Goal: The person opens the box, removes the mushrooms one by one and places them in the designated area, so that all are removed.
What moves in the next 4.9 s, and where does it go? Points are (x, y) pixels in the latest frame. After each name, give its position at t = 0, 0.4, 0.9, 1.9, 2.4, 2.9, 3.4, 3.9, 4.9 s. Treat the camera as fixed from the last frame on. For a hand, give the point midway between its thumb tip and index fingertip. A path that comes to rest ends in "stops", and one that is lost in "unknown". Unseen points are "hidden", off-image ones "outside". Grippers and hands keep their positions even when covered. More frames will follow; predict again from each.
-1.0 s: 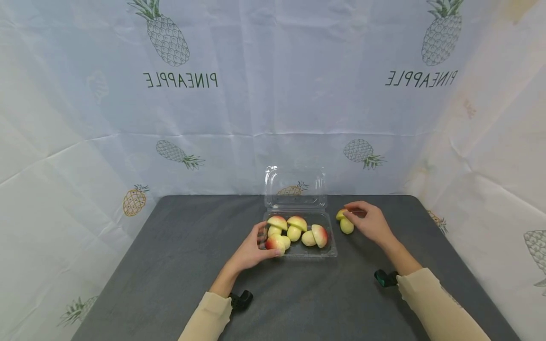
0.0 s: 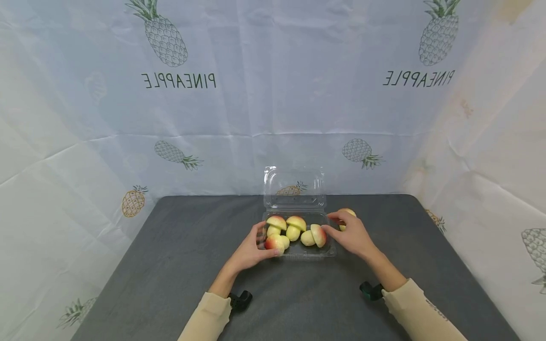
pale yellow mushroom with pinkish-red cap: (314, 237) (314, 237) (313, 236) (313, 237) (314, 236) (315, 233) (321, 229) (330, 226) (351, 219)
right hand: (325, 225) (318, 231) (314, 233) (313, 235) (314, 232) (316, 228) (322, 226) (332, 221) (356, 213)

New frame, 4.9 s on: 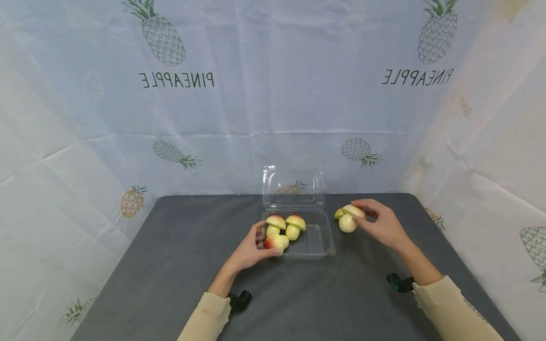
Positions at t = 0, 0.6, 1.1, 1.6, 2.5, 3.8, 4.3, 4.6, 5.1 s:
pale yellow mushroom with pinkish-red cap: (351, 218) (361, 212) (365, 213) (366, 216) stops
right hand: (355, 212) (364, 206) (369, 205) (369, 210) (365, 215) (361, 210) (351, 209) (342, 211) (330, 211)

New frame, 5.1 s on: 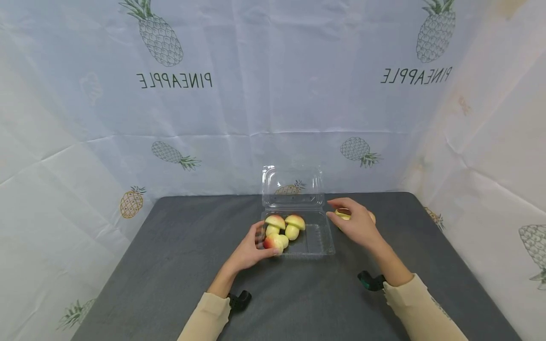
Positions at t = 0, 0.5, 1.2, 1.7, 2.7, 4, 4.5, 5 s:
yellow mushroom with red-tinged cap: (293, 226) (293, 226) (293, 226) (293, 226) (293, 227) (300, 227) (306, 229) (319, 229)
right hand: (329, 210) (317, 211) (305, 213) (296, 214) (294, 220) (298, 218) (306, 220) (320, 221)

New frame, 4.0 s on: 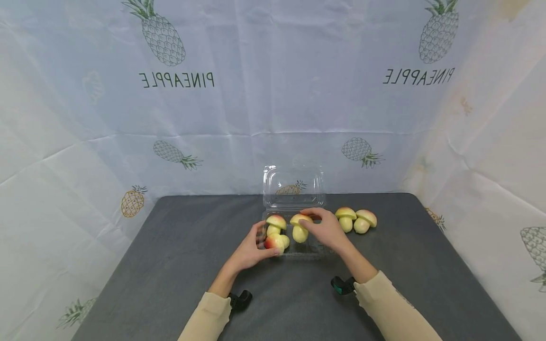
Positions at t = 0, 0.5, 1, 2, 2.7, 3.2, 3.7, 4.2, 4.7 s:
yellow mushroom with red-tinged cap: (301, 227) (308, 229) (320, 229) (350, 231) (370, 225) (378, 220) (382, 220) (384, 224) (384, 227)
right hand: (300, 219) (307, 220) (321, 221) (356, 225) (378, 219) (388, 213) (393, 214) stops

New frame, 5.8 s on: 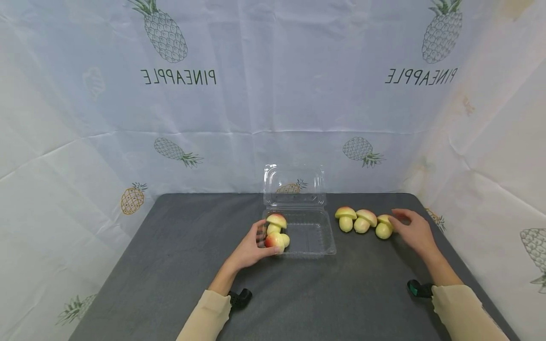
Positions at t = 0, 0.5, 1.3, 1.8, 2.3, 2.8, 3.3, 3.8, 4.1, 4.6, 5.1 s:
right hand: (395, 215) (386, 210) (365, 208) (353, 208) (342, 209) (331, 211) (320, 215) (310, 218) (303, 221) (292, 225) (283, 228)

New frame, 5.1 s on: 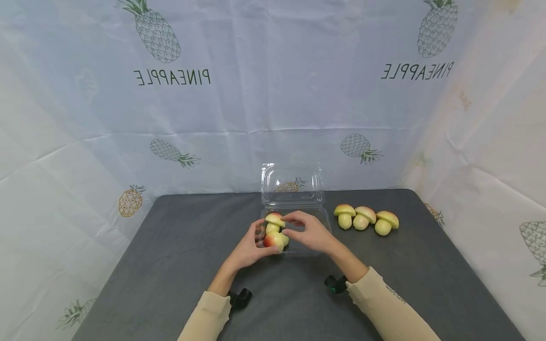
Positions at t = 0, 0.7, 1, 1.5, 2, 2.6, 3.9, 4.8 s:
yellow mushroom with bright red cap: (276, 242) (276, 242) (275, 241) (275, 241) (275, 242) (278, 238) (297, 229) (317, 223)
right hand: (282, 227) (276, 234) (274, 236) (275, 238) (274, 238) (277, 234) (299, 225) (321, 221)

